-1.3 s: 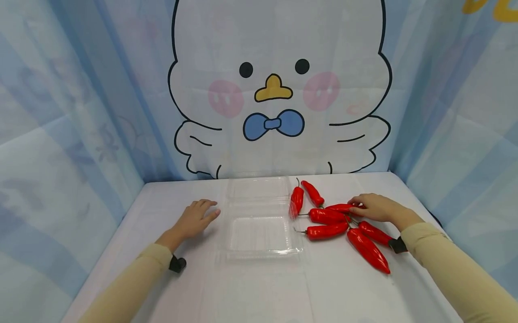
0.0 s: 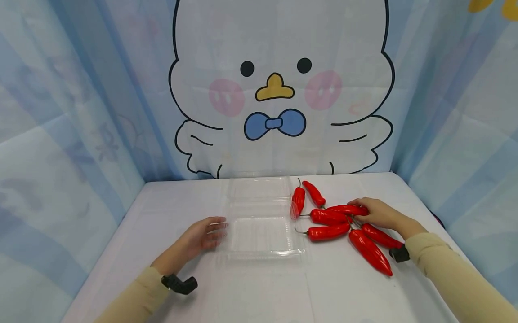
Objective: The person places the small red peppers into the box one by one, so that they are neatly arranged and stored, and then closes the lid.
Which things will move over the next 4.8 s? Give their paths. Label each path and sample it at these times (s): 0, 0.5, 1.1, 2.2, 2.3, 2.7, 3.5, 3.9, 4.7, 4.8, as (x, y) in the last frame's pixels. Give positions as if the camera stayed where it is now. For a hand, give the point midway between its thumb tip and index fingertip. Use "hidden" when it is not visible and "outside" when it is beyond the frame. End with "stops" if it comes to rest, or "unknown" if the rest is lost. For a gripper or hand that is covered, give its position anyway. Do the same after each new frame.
long slender red pepper: (348, 210) (348, 208) (348, 204) (349, 200) (349, 200) (347, 202) (342, 202) (341, 203) (333, 206) (332, 206)
right hand: (352, 212) (351, 210) (353, 208) (355, 204) (355, 203) (353, 205) (347, 205) (346, 206) (340, 209) (339, 209)

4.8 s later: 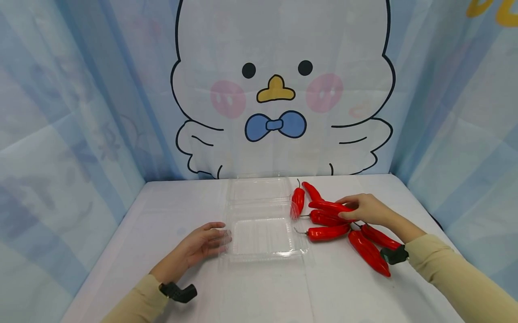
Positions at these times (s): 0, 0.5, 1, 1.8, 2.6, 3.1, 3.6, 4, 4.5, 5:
long slender red pepper: (332, 207) (328, 208) (326, 209) (321, 212) (315, 215) (311, 216) (307, 219) (303, 221) (297, 226) (292, 229)
right hand: (339, 210) (334, 211) (332, 212) (328, 215) (322, 217) (319, 216) (315, 218) (311, 219) (304, 221) (300, 223)

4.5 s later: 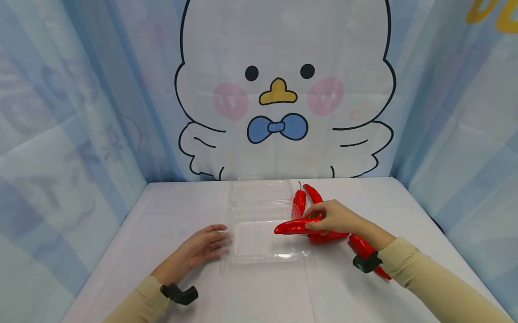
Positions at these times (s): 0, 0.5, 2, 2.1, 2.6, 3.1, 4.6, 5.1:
long slender red pepper: (299, 227) (294, 230) (281, 234) (279, 236) (273, 237) (266, 241) (256, 250) (256, 250)
right hand: (306, 222) (301, 225) (289, 228) (288, 228) (281, 230) (275, 233) (264, 243) (263, 245)

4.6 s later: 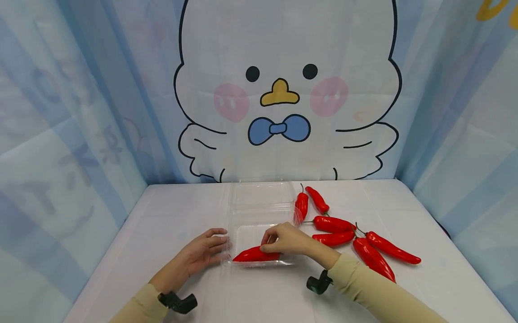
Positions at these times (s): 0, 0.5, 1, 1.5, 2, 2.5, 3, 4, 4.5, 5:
right hand: (265, 248) (264, 249) (262, 245) (262, 243) (264, 240) (271, 232) (287, 225) (332, 223) (323, 221) (314, 222)

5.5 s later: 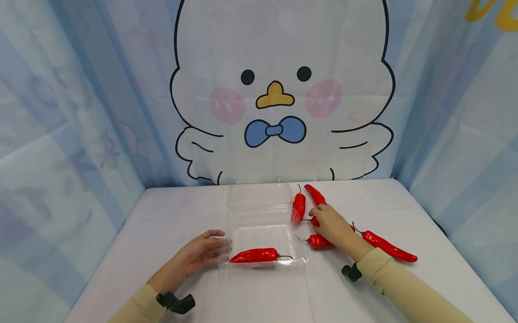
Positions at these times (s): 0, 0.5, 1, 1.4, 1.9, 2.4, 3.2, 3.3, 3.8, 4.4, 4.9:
plump red pepper: (328, 223) (327, 222) (327, 218) (325, 215) (322, 212) (322, 204) (316, 199) (314, 199) (303, 206) (288, 220) (278, 230)
right hand: (312, 222) (316, 221) (317, 218) (315, 215) (314, 212) (319, 206) (319, 201) (319, 200) (313, 204) (298, 216) (289, 224)

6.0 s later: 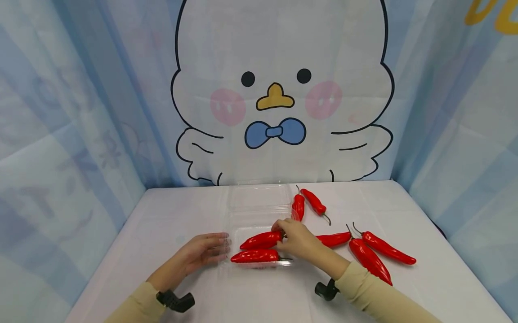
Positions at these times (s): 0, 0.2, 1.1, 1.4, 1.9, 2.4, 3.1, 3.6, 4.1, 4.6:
plump red pepper: (262, 240) (260, 241) (252, 244) stops
right hand: (276, 238) (275, 239) (268, 241) (269, 241) (260, 239) (265, 229) (275, 208) (290, 198) (301, 195) (298, 195)

